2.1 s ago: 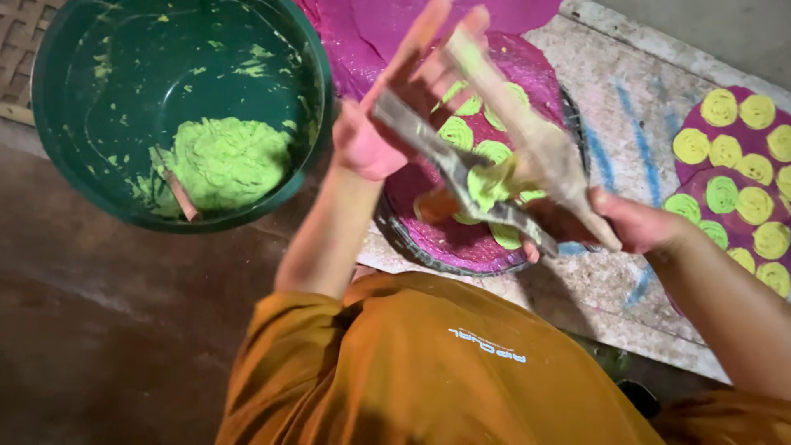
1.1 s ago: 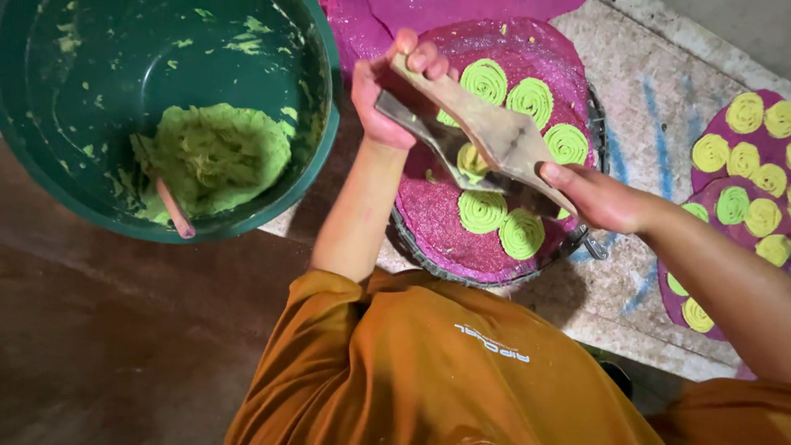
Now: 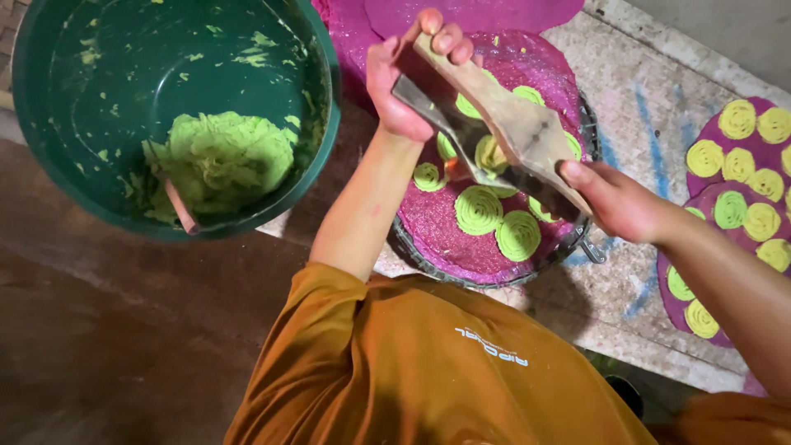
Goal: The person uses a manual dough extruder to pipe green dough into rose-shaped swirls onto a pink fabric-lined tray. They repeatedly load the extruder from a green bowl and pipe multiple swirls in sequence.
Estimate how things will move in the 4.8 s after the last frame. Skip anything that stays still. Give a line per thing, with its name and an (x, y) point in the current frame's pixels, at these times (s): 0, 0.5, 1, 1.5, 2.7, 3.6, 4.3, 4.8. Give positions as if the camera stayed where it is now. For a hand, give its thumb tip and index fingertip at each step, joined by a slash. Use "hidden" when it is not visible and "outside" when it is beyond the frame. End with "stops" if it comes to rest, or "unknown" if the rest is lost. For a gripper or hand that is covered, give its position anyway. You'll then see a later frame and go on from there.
wooden dough extruder with copper barrel: (507, 146) (482, 163) (490, 130) (508, 176) (546, 169) (579, 199) (586, 200) (671, 192)
left hand: (389, 37)/(428, 30) (355, 50)/(394, 49) outside/(414, 1) (394, 58)/(436, 66) (479, 176)/(485, 153) (455, 147)/(455, 119) (387, 96)/(399, 87) (285, 110)/(267, 74)
right hand: (559, 163)/(535, 197) (535, 183)/(514, 216) (531, 148)/(518, 178) (572, 197)/(542, 240) (614, 208)/(546, 225) (626, 246)/(563, 205) (626, 257)/(562, 222) (682, 229)/(643, 205)

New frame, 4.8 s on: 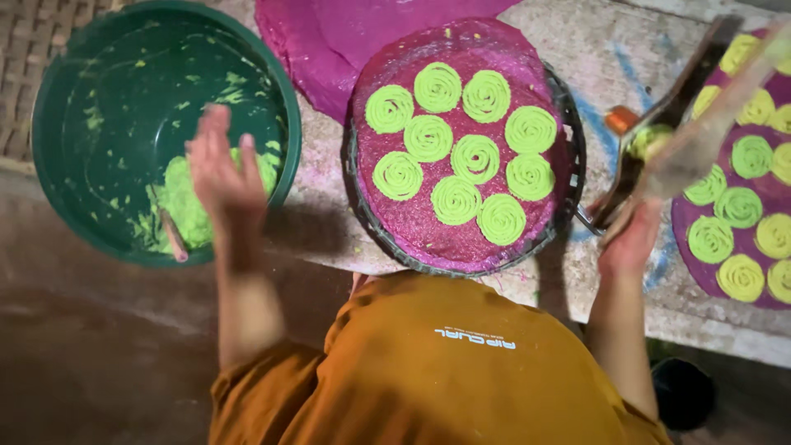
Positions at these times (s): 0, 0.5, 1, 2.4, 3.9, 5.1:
wooden dough extruder with copper barrel: (661, 146) (623, 141) (626, 144) (626, 144) (626, 144) (460, 188)
round pink mesh sheet with green swirls: (457, 146) (457, 146) (458, 143) (460, 145) (714, 250) (714, 250)
left hand: (251, 135)/(230, 106) (372, 153)/(361, 132) (371, 137)/(362, 134) (411, 105)/(402, 102) (432, 134)/(427, 114) (331, 135)/(353, 139)
right hand: (665, 182)/(628, 164) (598, 150)/(667, 154) (551, 140)/(562, 139) (607, 148)/(611, 147) (607, 177)/(681, 136) (490, 202)/(505, 220)

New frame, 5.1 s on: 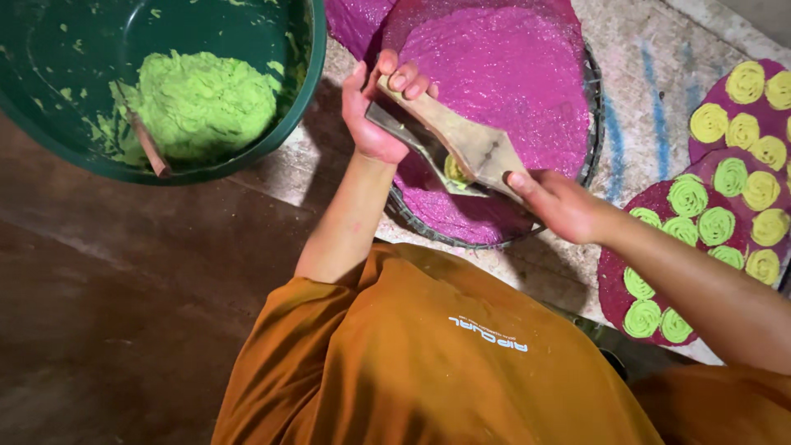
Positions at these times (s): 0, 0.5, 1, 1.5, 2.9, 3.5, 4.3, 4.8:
wooden dough extruder with copper barrel: (472, 156) (484, 158) (480, 161) (476, 140) (531, 177) (530, 175) (583, 191) (630, 204)
loose strand of green dough: hidden hidden hidden hidden hidden hidden (476, 221) (462, 211)
left hand: (358, 63)/(383, 73) (349, 59)/(384, 71) (338, 44)/(379, 61) (337, 12)/(385, 30) (433, 57)/(468, 75) outside/(464, 26) (536, 35)/(589, 54) (438, 225)/(435, 210)
right hand: (513, 174)/(514, 196) (532, 173)/(535, 198) (526, 178)/(527, 208) (523, 162)/(523, 192) (586, 197)/(574, 238) (598, 206)/(538, 225) (641, 227)/(579, 246) (675, 262)/(599, 238)

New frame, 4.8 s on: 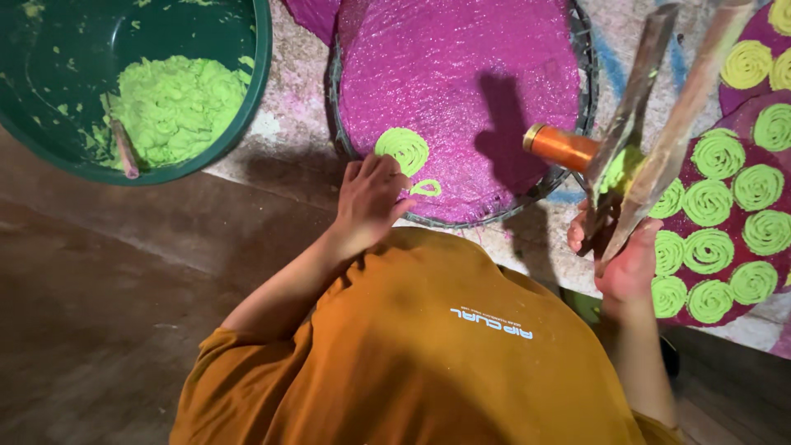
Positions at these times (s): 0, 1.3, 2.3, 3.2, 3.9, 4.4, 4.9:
wooden dough extruder with copper barrel: (624, 167) (651, 185) (631, 169) (623, 167) (607, 120) (529, 73) (566, 73)
loose strand of green dough: (424, 188) (444, 132) (422, 113) (402, 98) hidden hidden hidden
left hand: (413, 204)/(407, 189) (446, 104)/(451, 104) (431, 116)/(423, 100) (401, 107)/(407, 94) (192, 51)/(137, 19) (369, 117)/(341, 81) (197, 88)/(148, 64)
right hand: (663, 230)/(587, 208) (675, 246)/(601, 218) (657, 228)/(589, 206) (648, 226)/(583, 204) (640, 183)/(577, 165) (574, 124)/(510, 126) (603, 126)/(543, 125)

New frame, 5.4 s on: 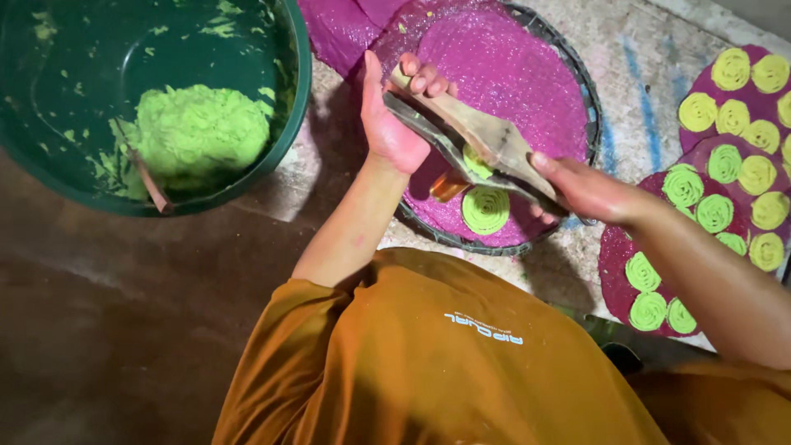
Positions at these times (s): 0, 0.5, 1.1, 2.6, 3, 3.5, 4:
wooden dough extruder with copper barrel: (484, 151) (467, 149) (493, 141) (492, 129) (468, 160) (537, 165) (525, 188)
left hand: (367, 55)/(405, 75) (358, 77)/(385, 98) (374, 62)/(407, 82) (385, 30)/(413, 53) (350, 64)/(380, 90) (444, 53)/(468, 80) (423, 54)/(450, 86)
right hand: (536, 154)/(523, 198) (509, 160)/(514, 183) (542, 148)/(545, 170) (539, 138)/(543, 166) (514, 170)/(516, 196) (588, 182)/(587, 220) (578, 205)/(551, 223)

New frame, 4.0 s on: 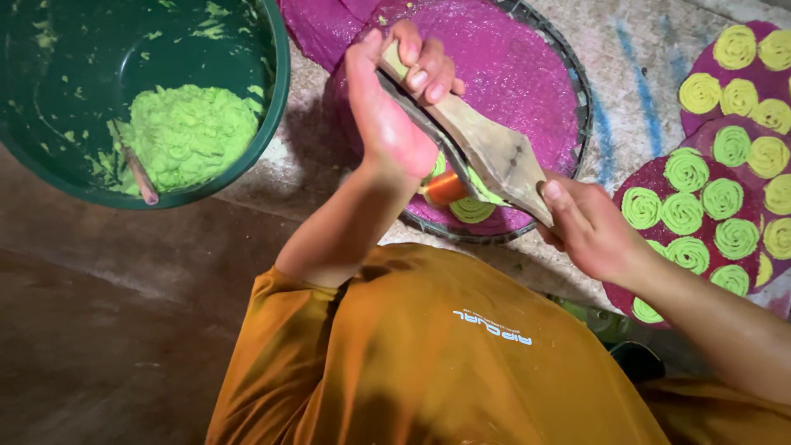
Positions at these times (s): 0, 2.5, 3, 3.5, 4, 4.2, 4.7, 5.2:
wooden dough extruder with copper barrel: (492, 166) (491, 56) (572, 93) (651, 133) (641, 148) (640, 152) (650, 160) (660, 166)
right hand: (551, 183)/(529, 205) (544, 71)/(543, 111) (625, 126)/(573, 131) (685, 178)/(616, 182) (672, 194)/(605, 196) (671, 197)/(605, 198) (678, 207)/(614, 203) (680, 214)/(620, 204)

